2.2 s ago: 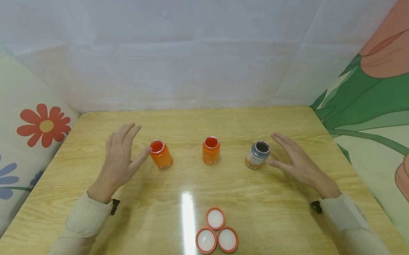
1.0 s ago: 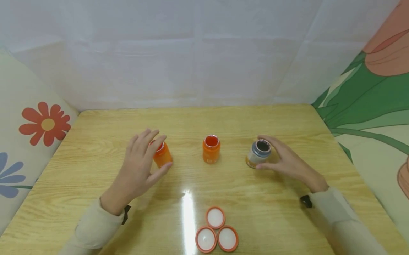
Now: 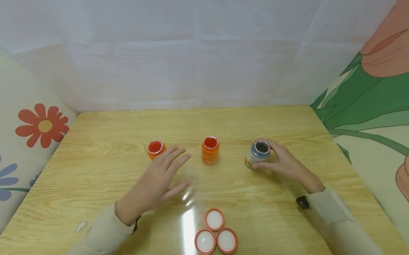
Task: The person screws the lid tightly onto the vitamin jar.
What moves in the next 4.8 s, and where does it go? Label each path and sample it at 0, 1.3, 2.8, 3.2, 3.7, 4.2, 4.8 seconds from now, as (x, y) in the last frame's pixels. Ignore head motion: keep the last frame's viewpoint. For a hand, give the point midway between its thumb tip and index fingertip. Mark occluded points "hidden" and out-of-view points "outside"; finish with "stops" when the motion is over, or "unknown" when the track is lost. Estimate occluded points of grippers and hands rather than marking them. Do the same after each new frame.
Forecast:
left hand: (191, 169) (211, 192) (231, 225) (233, 231) (232, 236) (231, 243) (229, 247)

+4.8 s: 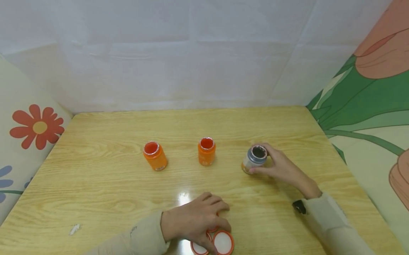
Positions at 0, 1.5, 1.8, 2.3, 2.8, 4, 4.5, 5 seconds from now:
grey vitamin jar with white and orange label: hidden (254, 160) (255, 160) (254, 160) (251, 162) (248, 168) (244, 172) (241, 174)
grey lid with orange rim and white liner: (223, 242) (227, 220) (227, 214) (226, 211) (226, 205) (222, 195) (220, 191) (218, 188)
left hand: (225, 248) (229, 223) (229, 217) (229, 214) (228, 209) (226, 199) (224, 196) (223, 191)

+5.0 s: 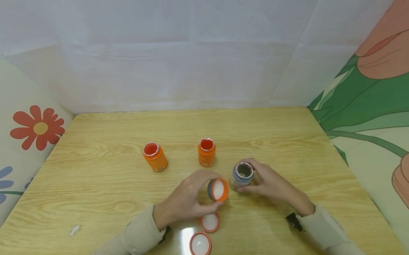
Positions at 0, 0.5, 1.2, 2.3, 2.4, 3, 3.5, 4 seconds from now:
grey vitamin jar with white and orange label: (242, 176) (238, 180) (235, 183) (230, 185) (230, 185) (231, 188) stops
left hand: (223, 193) (222, 188) (223, 184) (222, 186) (222, 186) (226, 188) (229, 189) (229, 190)
right hand: (240, 179) (236, 185) (231, 190) (227, 191) (226, 191) (224, 191) stops

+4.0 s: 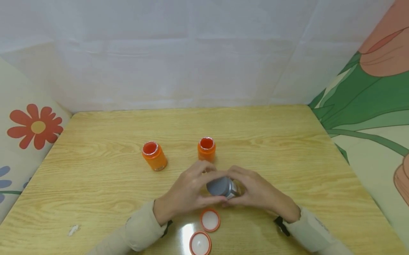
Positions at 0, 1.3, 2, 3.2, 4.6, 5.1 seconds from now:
left hand: (229, 190) (230, 188) (232, 196) (226, 197) (227, 197) (232, 189)

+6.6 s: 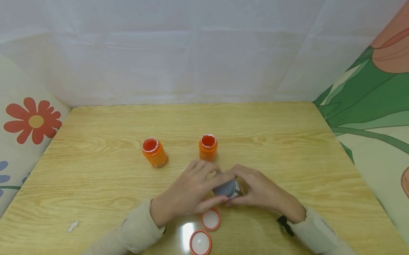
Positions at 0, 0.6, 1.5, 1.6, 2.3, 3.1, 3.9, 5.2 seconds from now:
left hand: (233, 190) (230, 197) (230, 195) (229, 196) (234, 193) (229, 199) (230, 196) (233, 192)

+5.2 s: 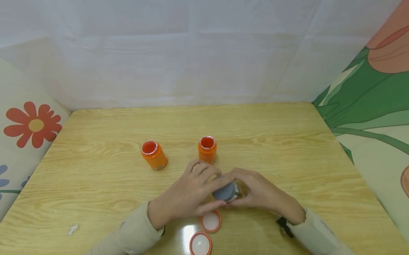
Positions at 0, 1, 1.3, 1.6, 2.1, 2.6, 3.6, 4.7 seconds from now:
grey vitamin jar with white and orange label: (236, 191) (236, 183) (243, 174) (250, 163) (258, 151) (262, 143) (268, 137) (267, 137)
grey lid with orange rim and white liner: (224, 190) (237, 176) (245, 167) (254, 157) (262, 144) (267, 136) (273, 127) (273, 128)
left hand: (233, 193) (227, 189) (226, 189) (226, 189) (223, 187) (222, 187) (220, 189) (221, 191)
right hand: (225, 196) (234, 186) (241, 176) (249, 164) (259, 150) (264, 142) (269, 134) (278, 134)

